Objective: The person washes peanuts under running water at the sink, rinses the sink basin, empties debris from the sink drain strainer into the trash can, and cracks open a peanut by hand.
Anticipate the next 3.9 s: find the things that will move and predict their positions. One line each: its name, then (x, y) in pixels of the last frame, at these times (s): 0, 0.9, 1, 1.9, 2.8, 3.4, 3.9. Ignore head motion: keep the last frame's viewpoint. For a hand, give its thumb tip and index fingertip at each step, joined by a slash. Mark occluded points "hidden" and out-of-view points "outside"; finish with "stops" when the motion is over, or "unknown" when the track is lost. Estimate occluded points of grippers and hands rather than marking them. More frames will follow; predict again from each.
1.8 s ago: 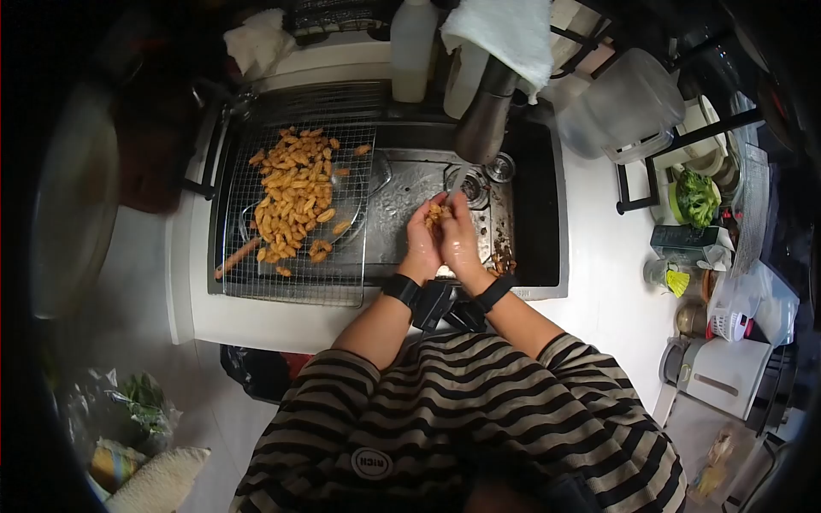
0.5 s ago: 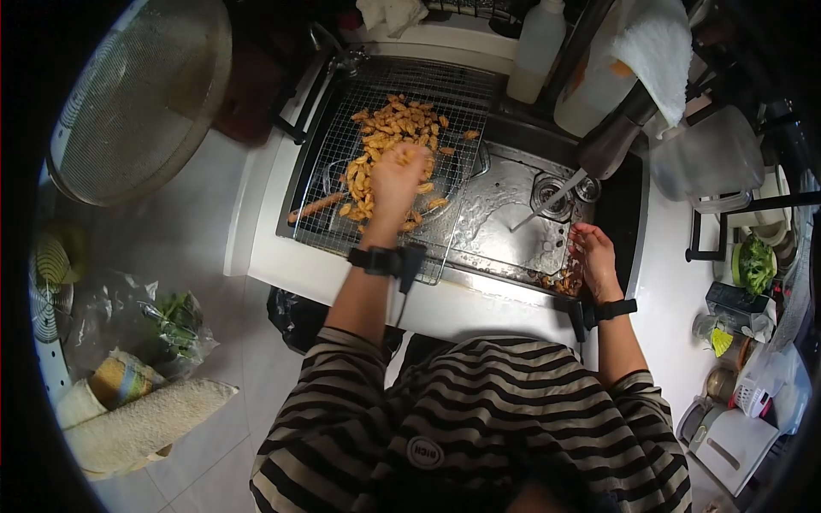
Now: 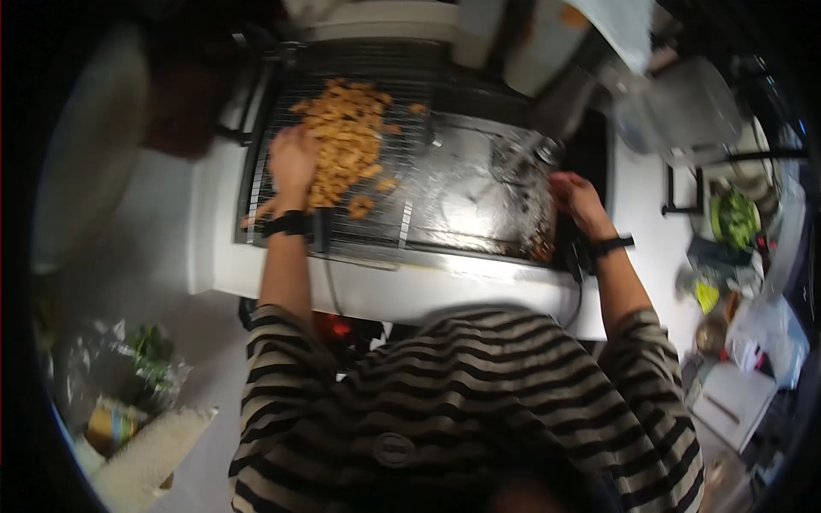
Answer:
left hand: (312, 132)/(296, 128) (487, 207)/(480, 181) (497, 204)/(490, 185) (490, 171)/(508, 177) (517, 171)/(517, 179) (487, 166)/(494, 180) (489, 163)/(508, 172)
right hand: (560, 178)/(552, 179) (520, 252)/(530, 237) (515, 256)/(525, 248) (509, 189)/(501, 185) (520, 255)/(516, 253) (516, 199)/(510, 193) (516, 173)/(504, 175)

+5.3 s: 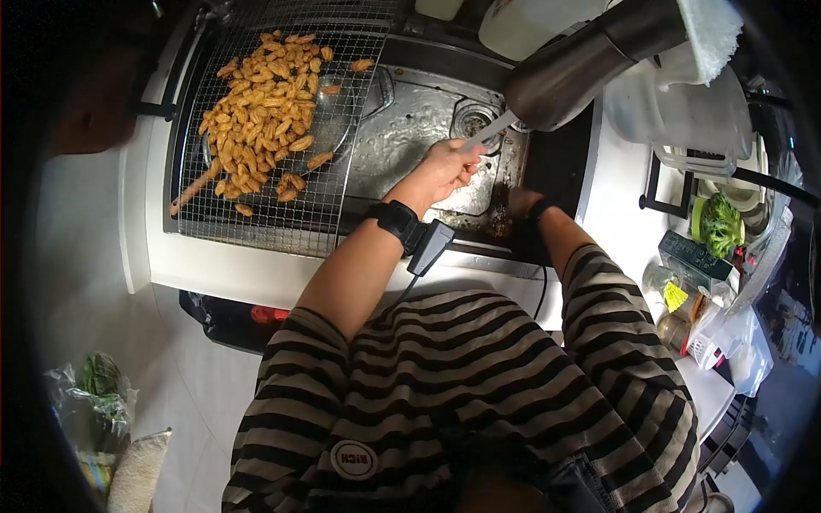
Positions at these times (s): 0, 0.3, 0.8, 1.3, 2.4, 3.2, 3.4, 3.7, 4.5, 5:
left hand: (479, 146)/(484, 151) (461, 136)/(464, 156) (460, 135)/(466, 145) (447, 141)/(452, 148) (470, 124)/(463, 150) (453, 113)/(473, 109) (467, 119)/(487, 110) (458, 114)/(481, 116) (462, 115)/(486, 114) (470, 118)/(496, 123)
right hand: (509, 214)/(515, 210) (490, 229)/(501, 227) (483, 226)/(491, 226) (485, 223)/(484, 220) (505, 157)/(504, 142) (450, 136)/(455, 121) (464, 124)/(467, 110) (466, 121)/(469, 110) (472, 119)/(478, 98) (481, 115)/(485, 102)

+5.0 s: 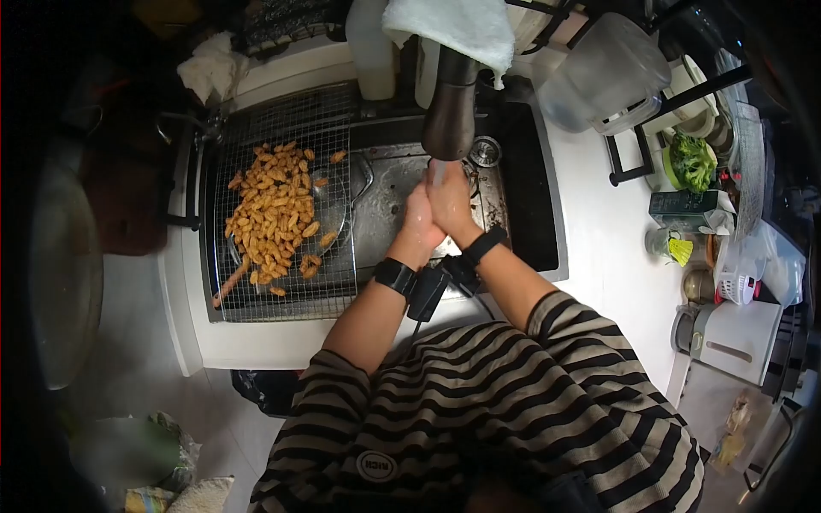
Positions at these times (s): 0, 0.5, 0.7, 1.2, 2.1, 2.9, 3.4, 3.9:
handful of peanuts in shells: hidden hidden hidden hidden (469, 200) (412, 197) (432, 204) (429, 211)
left hand: (428, 171)/(449, 167) (410, 173)/(428, 177) (415, 172)/(416, 174) (381, 186)/(382, 184) (411, 217)/(411, 215) (410, 184)/(430, 174) (423, 183)/(442, 178) (423, 183)/(438, 183)
right hand: (434, 165)/(435, 154) (424, 185)/(417, 189) (435, 181)/(426, 184) (427, 170)/(419, 174) (472, 178)/(466, 191) (422, 204)/(420, 192) (452, 184)/(451, 159) (488, 182)/(483, 173)

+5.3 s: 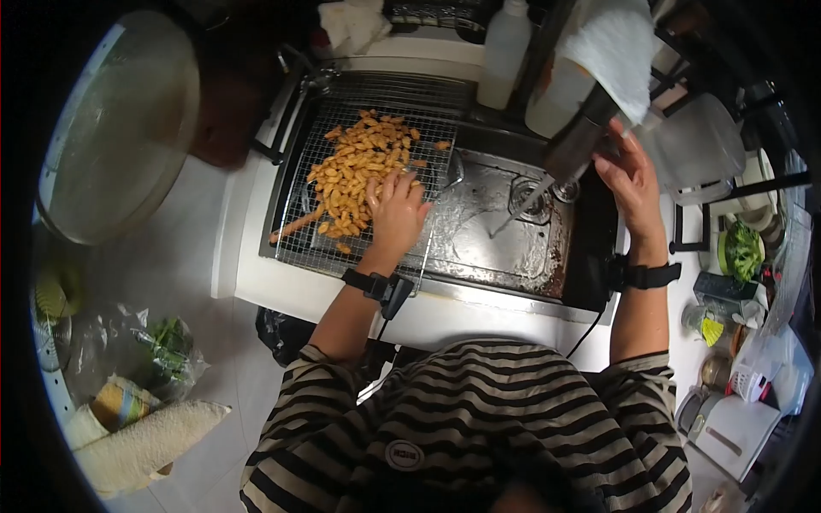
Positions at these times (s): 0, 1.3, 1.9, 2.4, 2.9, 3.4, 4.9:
pull-out faucet spray head: (573, 149) (485, 133) (463, 127) (472, 172) (525, 245) (566, 261) (496, 240)
left hand: (429, 205)/(422, 191) (473, 272)/(475, 265) (470, 273)/(469, 266) (473, 277)/(472, 271) (474, 277)/(472, 273) (472, 277)/(471, 273) (463, 270)/(463, 260)
right hand: (597, 161)/(598, 119) (480, 154)/(481, 128) (458, 143)/(461, 116) (469, 192)/(464, 163) (521, 258)/(538, 235) (563, 271)/(564, 243) (489, 250)/(512, 225)

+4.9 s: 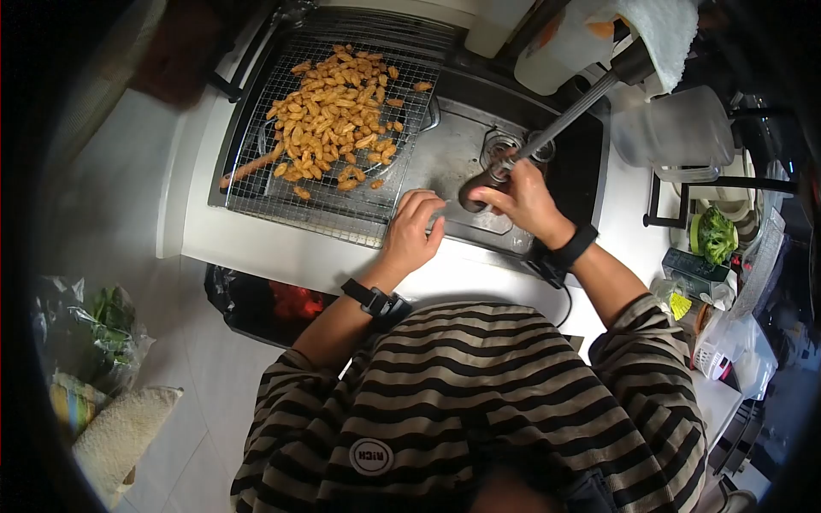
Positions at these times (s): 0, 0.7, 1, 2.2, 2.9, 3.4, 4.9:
pull-out faucet spray head: (482, 187) (483, 142) (466, 129) (555, 176) (572, 200) (585, 185) (588, 157)
left hand: (440, 218)/(441, 207) (441, 220)/(440, 207) (440, 221)/(440, 209) (441, 221)/(440, 212) (440, 220)/(439, 211) (439, 219)/(439, 212) (515, 169)/(512, 167)
right hand: (475, 196)/(500, 172) (473, 145)/(501, 118) (458, 131)/(488, 114) (548, 188)/(564, 161) (575, 215)/(581, 186) (585, 199)/(590, 170) (585, 161)/(589, 151)

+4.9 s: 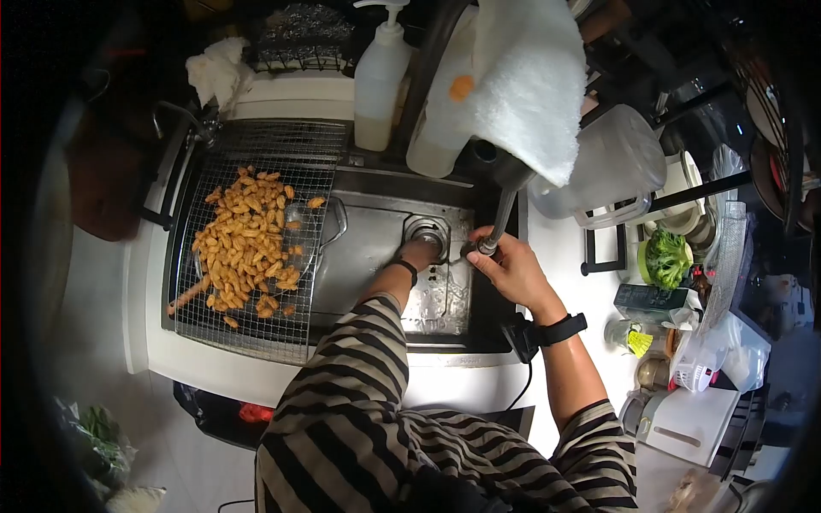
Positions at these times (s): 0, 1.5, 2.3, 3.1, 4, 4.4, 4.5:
pull-out faucet spray head: (477, 249) (441, 269) (379, 250) (378, 266) (430, 275) (448, 288) (452, 282)
round metal drain strainer: hidden (424, 306) (372, 317) (369, 321) (363, 321) stops
left hand: (436, 252)/(435, 250) (424, 309)/(426, 288) (372, 324)/(367, 311) stops
right hand: (473, 255)/(479, 240) (457, 268)/(442, 240) (386, 253)/(386, 235) (380, 258)/(406, 239) (431, 276)/(443, 257) (451, 288)/(460, 269) (454, 280)/(463, 262)

